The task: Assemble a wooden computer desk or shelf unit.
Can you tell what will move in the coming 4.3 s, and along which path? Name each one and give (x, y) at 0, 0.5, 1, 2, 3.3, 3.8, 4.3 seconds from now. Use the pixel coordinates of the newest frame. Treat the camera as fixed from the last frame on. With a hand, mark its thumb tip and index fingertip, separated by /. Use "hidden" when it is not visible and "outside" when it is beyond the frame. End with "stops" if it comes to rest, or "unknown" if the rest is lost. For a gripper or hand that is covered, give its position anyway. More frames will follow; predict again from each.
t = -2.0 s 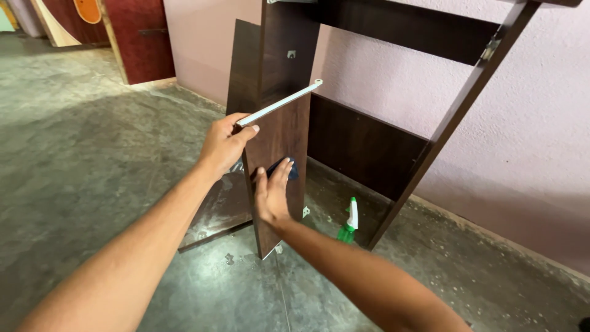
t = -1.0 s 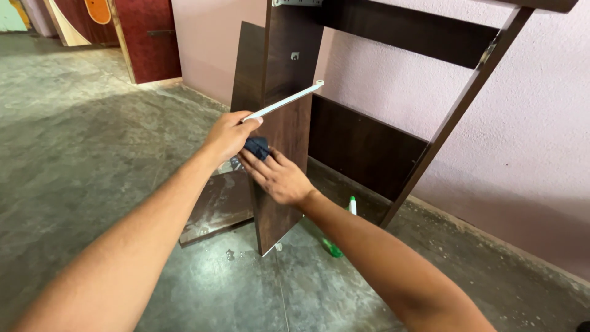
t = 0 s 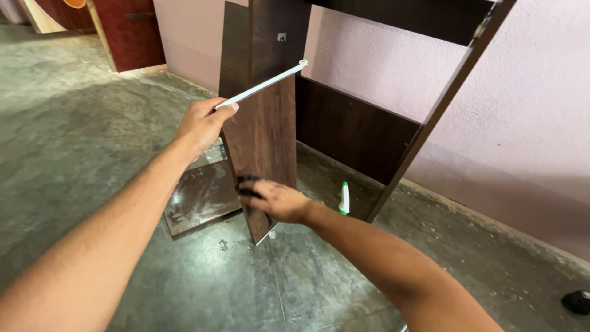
wooden keyboard tray with white rails: (264, 154) (260, 156) (276, 154) (267, 152) (269, 153) (263, 154) (268, 157)
dark blue cleaning cloth: (247, 186) (278, 130) (273, 135) (266, 131) (294, 123) (288, 175) (281, 167)
left hand: (236, 105)/(237, 106) (233, 113)/(231, 123) (257, 126)/(254, 126) (248, 122)/(243, 122) (243, 130)/(240, 122) (246, 135)/(229, 122) (254, 140)/(238, 127)
right hand: (255, 211)/(240, 200) (281, 123)/(290, 111) (276, 126)/(289, 114) (249, 135)/(275, 116) (300, 116)/(294, 119) (291, 170)/(304, 171) (273, 165)/(294, 158)

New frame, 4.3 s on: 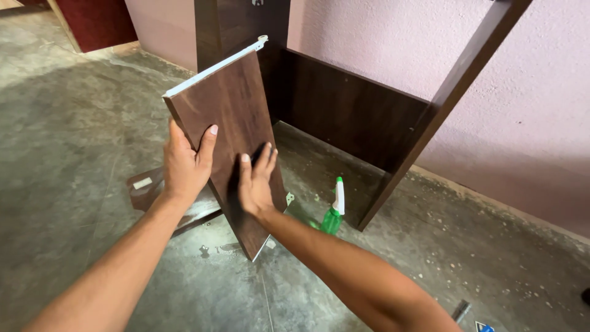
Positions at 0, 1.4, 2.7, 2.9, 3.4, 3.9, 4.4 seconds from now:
dark blue cleaning cloth: (257, 157) (232, 175) (261, 236) (262, 210) (280, 198) (271, 228) (271, 258)
left hand: (214, 128)/(194, 114) (216, 137)/(195, 125) (213, 139)/(190, 121) (214, 141)/(191, 119) (222, 144)/(202, 123) (220, 142)/(197, 122) (219, 142)/(194, 120)
right hand: (246, 156)/(273, 144) (207, 195)/(234, 172) (245, 249)/(270, 232) (249, 216)/(267, 205) (286, 182)/(287, 183) (268, 232)/(282, 217) (270, 252)/(274, 254)

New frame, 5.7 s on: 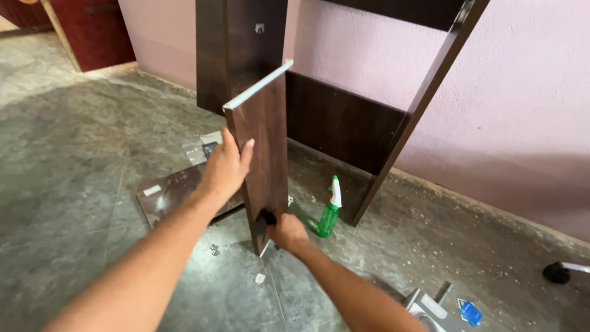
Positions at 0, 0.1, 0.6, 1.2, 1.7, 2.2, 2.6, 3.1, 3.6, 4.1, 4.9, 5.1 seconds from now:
wooden keyboard tray with white rails: (265, 157) (264, 157) (264, 158) (271, 165) (272, 161) (216, 118) (186, 109) (183, 110) (228, 89) (255, 79) (249, 47) (239, 42)
dark blue cleaning cloth: (268, 219) (269, 209) (315, 210) (294, 184) (287, 232) stops
left hand: (251, 143)/(223, 126) (253, 142)/(229, 125) (253, 140)/(228, 123) (269, 148)/(256, 140) (267, 149)/(256, 148) (199, 92)/(193, 94) (155, 92)/(153, 95) (129, 95)/(122, 101) (148, 82)/(145, 93) (184, 68)/(178, 77) (212, 16)/(214, 25) (211, 15)/(212, 22)
right hand: (271, 226)/(273, 217) (272, 213)/(273, 206) (285, 181)/(292, 182) (289, 183)/(297, 181) (298, 191)/(304, 176) (258, 169)/(265, 143) (214, 169)/(220, 124) (229, 143)/(221, 112) (250, 108)/(243, 80) (281, 91)/(271, 72) (291, 87)/(282, 52) (280, 82)/(274, 57)

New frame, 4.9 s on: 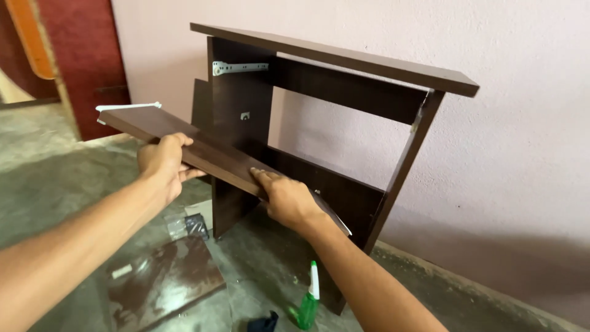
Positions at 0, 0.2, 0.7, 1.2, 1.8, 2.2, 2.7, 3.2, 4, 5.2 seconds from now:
wooden keyboard tray with white rails: (221, 164) (215, 155) (199, 130) (211, 134) (251, 157) (241, 145) (201, 132) (141, 84) (174, 94) (250, 83)
left hand: (186, 139)/(190, 144) (189, 133)/(190, 137) (197, 110)/(189, 113) (222, 112)/(214, 93) (213, 165)/(239, 161) (171, 197)/(227, 149) (178, 176)/(185, 145) (149, 122)/(166, 128) (181, 98)/(197, 111) (247, 98)/(258, 104)
right hand: (262, 201)/(254, 167) (252, 193)/(249, 166) (208, 158)/(221, 147) (209, 147)/(219, 149) (253, 159)/(266, 164) (248, 147)/(265, 152) (212, 108)/(231, 127) (81, 23)/(149, 42) (181, 158)/(206, 98) (313, 143)/(303, 91)

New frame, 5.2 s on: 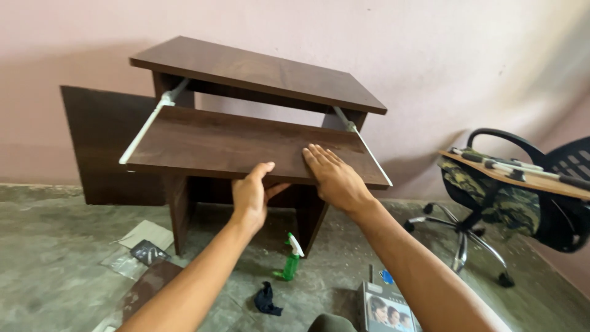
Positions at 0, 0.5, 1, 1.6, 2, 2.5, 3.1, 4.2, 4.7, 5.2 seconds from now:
wooden keyboard tray with white rails: (258, 148) (260, 148) (258, 147) (255, 151) (258, 141) (256, 142) (262, 136) (264, 119) (264, 114) (266, 111)
left hand: (269, 164)/(272, 164) (268, 165)/(274, 167) (263, 162)/(269, 164) (259, 166)/(263, 166) (254, 157)/(261, 156) (259, 155)/(265, 154) (244, 142)/(250, 153) (250, 119)/(251, 134) (251, 158)/(251, 122) (250, 162)/(254, 128)
right hand: (324, 183)/(306, 149) (322, 188)/(308, 152) (320, 183)/(303, 151) (313, 190)/(301, 160) (315, 180)/(300, 149) (314, 175)/(300, 147) (318, 165)/(303, 142) (313, 139)/(303, 119) (303, 163)/(303, 132) (298, 156)/(303, 149)

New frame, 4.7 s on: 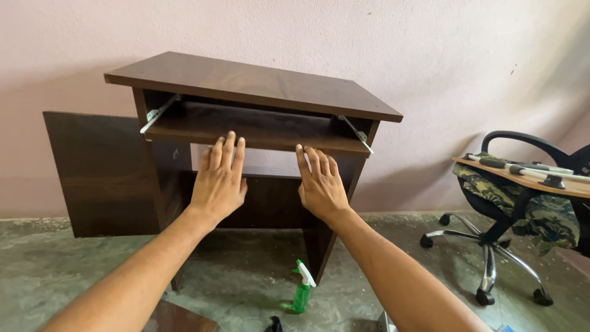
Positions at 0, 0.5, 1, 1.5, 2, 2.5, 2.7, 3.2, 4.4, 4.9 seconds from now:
left hand: (242, 181)/(239, 139) (242, 184)/(244, 145) (229, 227)/(232, 201) (190, 303)/(200, 273) (147, 320)/(145, 294) (90, 312)/(83, 291) (58, 311)/(59, 281) outside (1, 142)/(11, 121) outside/(13, 131)
right hand: (304, 182)/(301, 146) (297, 174)/(302, 166) (262, 216)/(267, 210) (225, 284)/(228, 275) (193, 301)/(199, 288) (104, 291)/(112, 280) (90, 275)/(96, 264) (68, 191)/(78, 189) (76, 140)/(84, 113) (82, 139)/(88, 110)

